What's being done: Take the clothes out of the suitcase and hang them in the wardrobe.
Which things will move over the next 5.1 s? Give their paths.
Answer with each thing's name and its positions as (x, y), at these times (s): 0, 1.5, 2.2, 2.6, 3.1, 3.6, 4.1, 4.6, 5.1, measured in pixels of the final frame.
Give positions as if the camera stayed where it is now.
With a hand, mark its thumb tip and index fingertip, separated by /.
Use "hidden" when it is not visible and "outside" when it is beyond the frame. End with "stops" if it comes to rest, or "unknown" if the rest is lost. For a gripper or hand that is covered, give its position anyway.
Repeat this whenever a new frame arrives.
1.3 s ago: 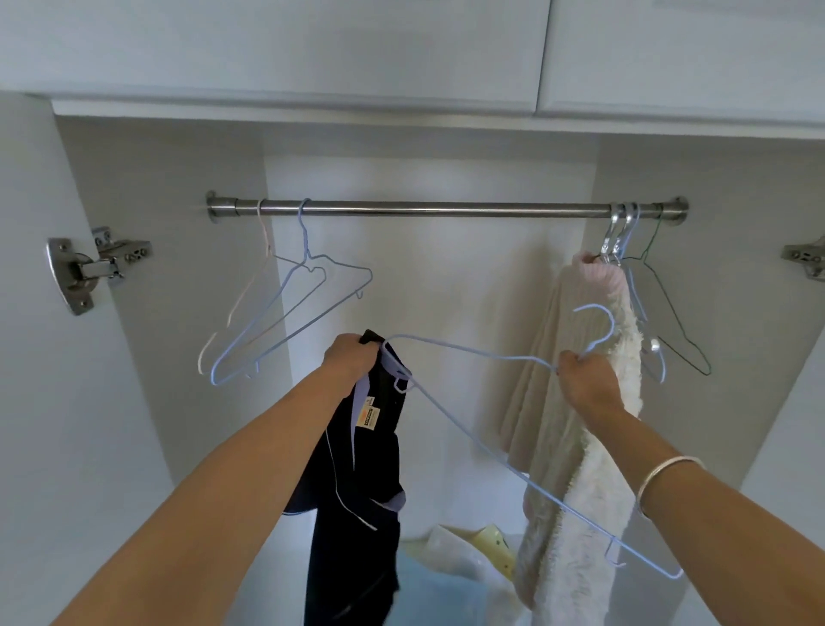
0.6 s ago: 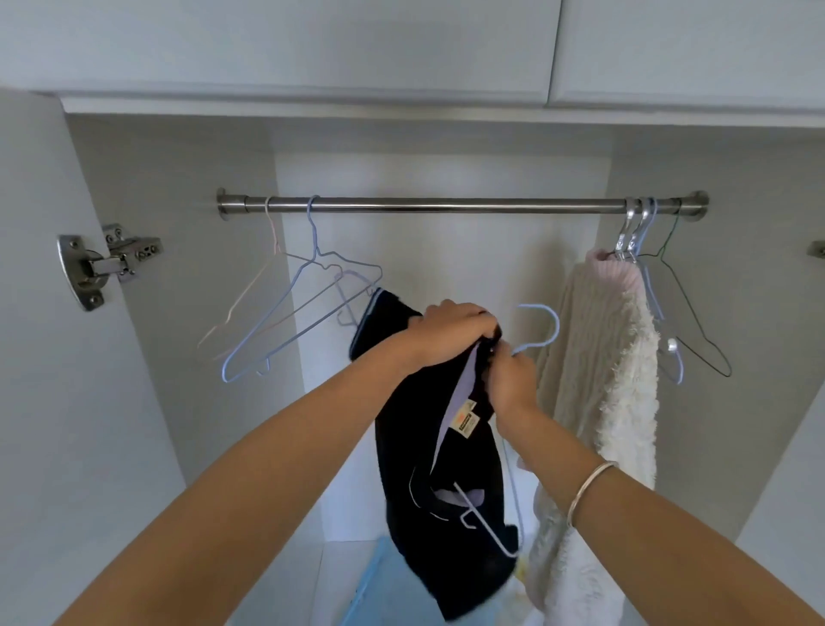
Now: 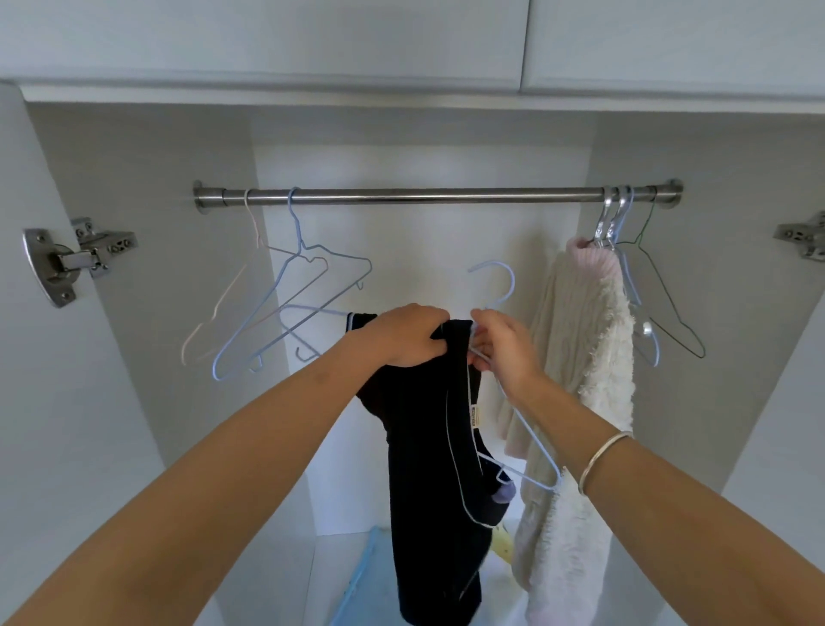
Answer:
black polo shirt: (432, 465) (416, 461) (446, 484) (447, 483) (425, 461) (422, 454) (479, 462) (516, 398) (552, 399)
light blue hanger: (470, 348) (388, 338) (446, 319) (461, 311) (443, 280) (426, 288) (460, 272) (509, 219) (551, 225)
left hand: (446, 341)/(435, 344) (391, 331)/(364, 356) (367, 321)/(357, 360) (376, 323)/(381, 339) (388, 291)/(376, 310) (375, 294)/(364, 302) (493, 312)/(490, 331) (526, 261)/(538, 267) (559, 255)/(564, 264)
right hand: (465, 313)/(468, 333) (530, 379)/(514, 365) (481, 303)/(479, 336) (499, 302)/(501, 326) (505, 313)/(509, 326) (498, 328)/(494, 345) (494, 338)/(477, 337) (530, 267)/(513, 264) (557, 277)/(537, 261)

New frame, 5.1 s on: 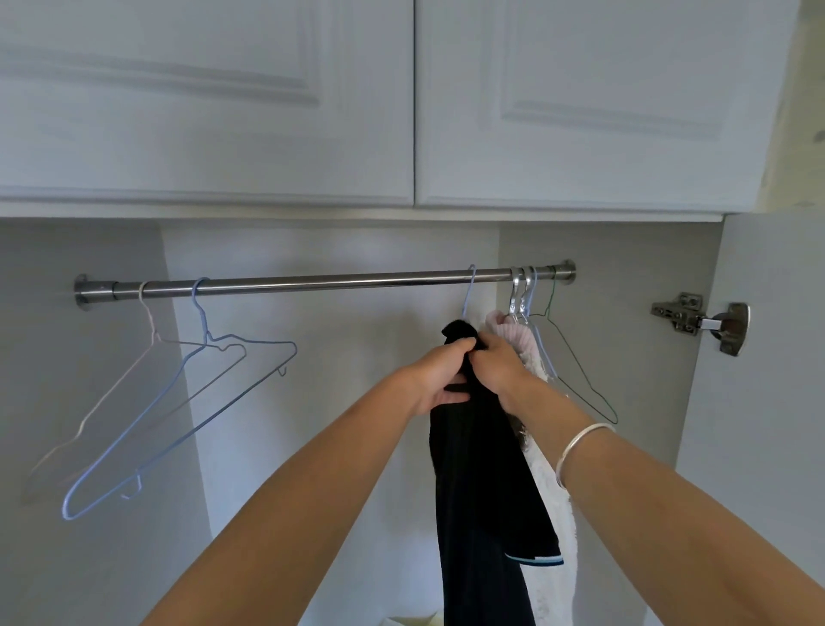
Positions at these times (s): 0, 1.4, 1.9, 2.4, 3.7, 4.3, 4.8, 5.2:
black polo shirt: (483, 490) (491, 432) stops
light blue hanger: (465, 310) (499, 309) stops
left hand: (474, 340)/(481, 346) (735, 594)/(736, 606) unknown
right hand: (475, 360)/(456, 345) outside unknown

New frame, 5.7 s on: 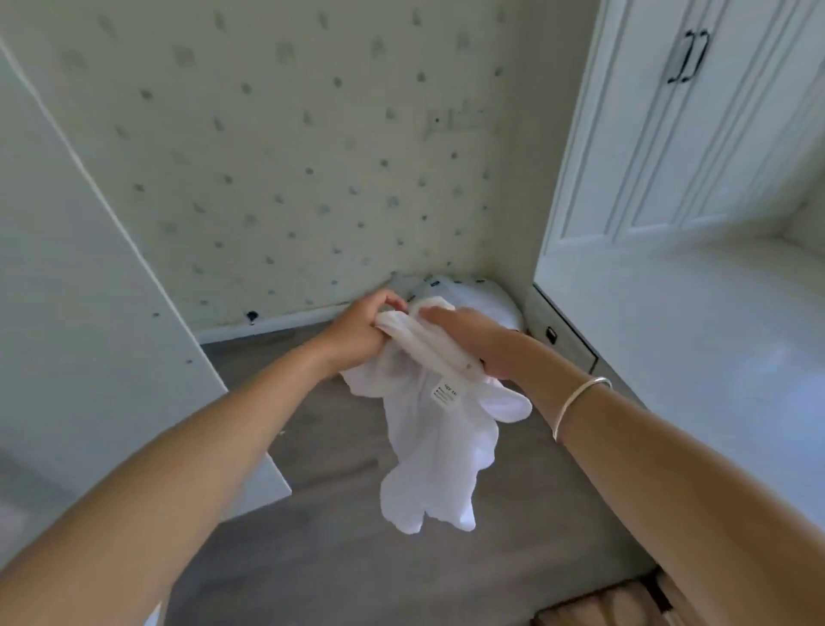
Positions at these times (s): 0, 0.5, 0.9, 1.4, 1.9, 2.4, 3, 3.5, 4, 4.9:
white T-shirt: (432, 413) (117, 441) outside outside hidden hidden hidden hidden outside outside
left hand: (397, 329)/(410, 316) outside outside unknown
right hand: (417, 304)/(418, 331) outside outside unknown

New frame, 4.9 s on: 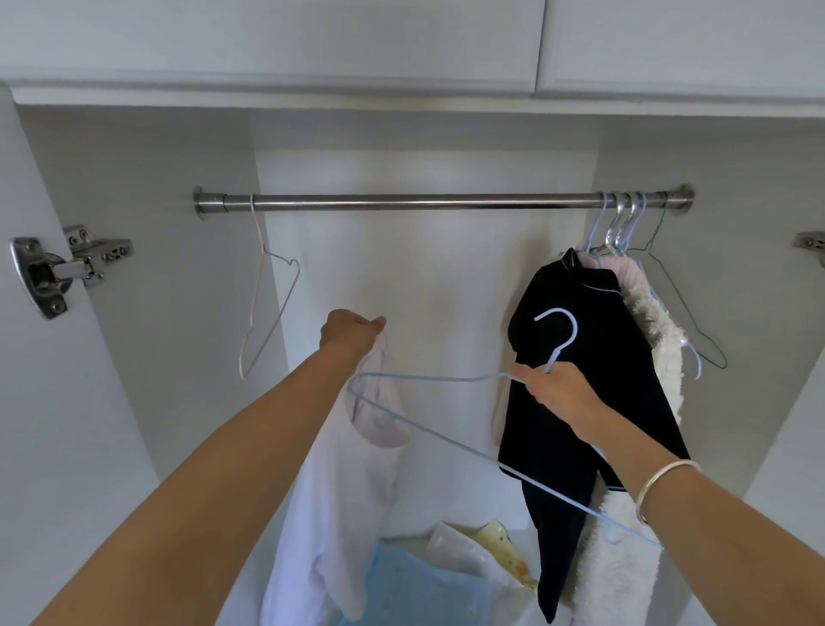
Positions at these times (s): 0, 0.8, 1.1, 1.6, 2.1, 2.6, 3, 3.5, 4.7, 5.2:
light blue hanger: (516, 400) (520, 385) (481, 381) (489, 363) (434, 347) (400, 323) (420, 311) (393, 322) (438, 341) (475, 318)
white T-shirt: (342, 490) (406, 493) (412, 483) (411, 466) (408, 459) (388, 453) (398, 454) (420, 463) (474, 479) (483, 469)
left hand: (384, 314)/(375, 334) (405, 324)/(394, 339) (473, 325)/(461, 342) (418, 310)/(395, 340) (437, 333)/(400, 330) (405, 286)/(380, 300) (424, 281)/(404, 291) (398, 301)/(370, 311) (414, 314)/(403, 332) (392, 304)/(355, 321)
right hand: (510, 363)/(536, 387) (511, 351)/(532, 371) (462, 350)/(468, 370) (483, 336)/(484, 348) (487, 363)/(467, 369) (513, 442)/(500, 442) (439, 411)/(438, 420) (514, 391)/(510, 390) (509, 344)/(515, 370) (512, 313)/(533, 359)

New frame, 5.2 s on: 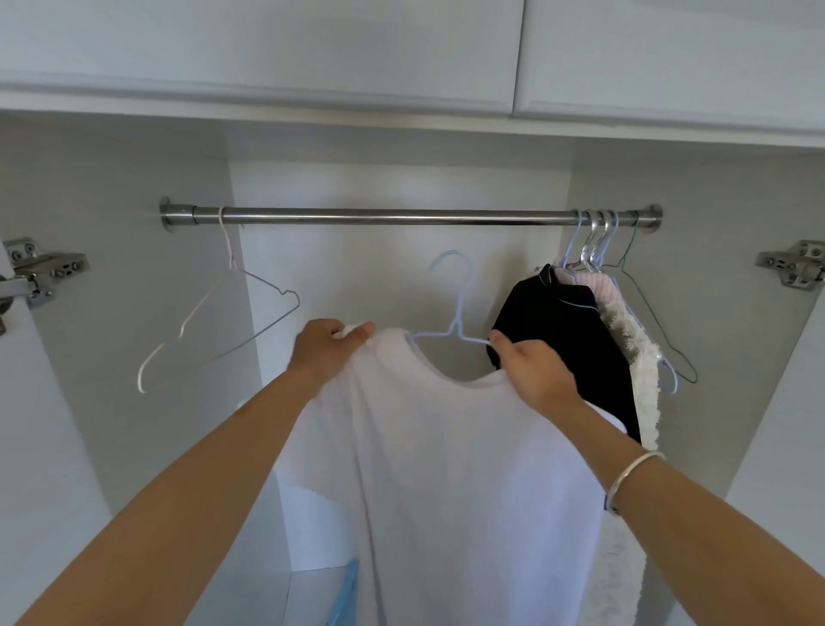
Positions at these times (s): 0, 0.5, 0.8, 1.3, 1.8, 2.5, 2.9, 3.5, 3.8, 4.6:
light blue hanger: (455, 334) (467, 339) (465, 320) (473, 310) (479, 298) (507, 246) (549, 260) (559, 261) (559, 261) hidden
white T-shirt: (464, 490) (472, 497) (472, 487) (465, 474) (466, 454) (521, 411) (551, 407) (556, 409) (545, 383) (545, 383)
left hand: (370, 320)/(331, 338) (411, 356)/(393, 364) (407, 340)/(377, 349) (416, 325)/(389, 336) (426, 309)/(413, 313) (550, 265)/(560, 274) (578, 289)/(592, 299) (626, 300)/(634, 300) (746, 429)/(761, 455) unknown
right hand: (491, 330)/(514, 376) (506, 335)/(532, 371) (555, 334)/(544, 347) (536, 348)/(553, 373) (554, 339)/(564, 364) (542, 285)/(532, 280) (578, 308)/(561, 309) (646, 313)/(636, 313) (787, 453)/(772, 472) unknown

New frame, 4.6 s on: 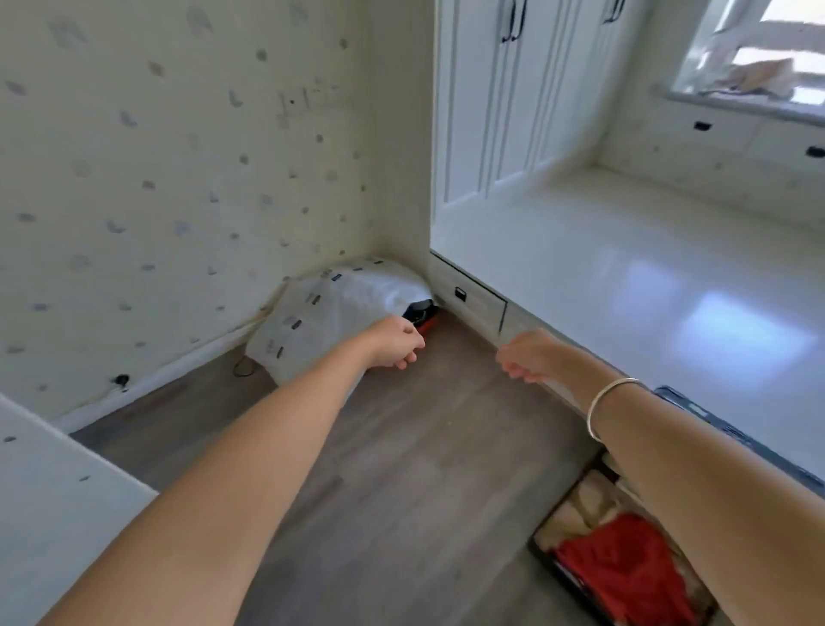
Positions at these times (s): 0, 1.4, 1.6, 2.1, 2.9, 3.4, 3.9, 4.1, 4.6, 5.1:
red polo shirt: (632, 568) (632, 568) (634, 566) (638, 555) (676, 402) (641, 312) (497, 403) (378, 511) hidden hidden
left hand: (422, 339)/(421, 348) (632, 523)/(629, 526) (620, 554)/(619, 551) (641, 547)/(634, 559) (670, 339)/(644, 342) (616, 284)/(600, 303) (269, 390)/(299, 368) (42, 564)/(104, 486) unknown
right hand: (501, 357)/(504, 366) (660, 562)/(673, 577) (633, 567)/(656, 609) (651, 560)/(649, 561) (717, 402)/(721, 410) (650, 222)/(626, 269) (482, 354)/(442, 374) (309, 407)/(317, 428) unknown

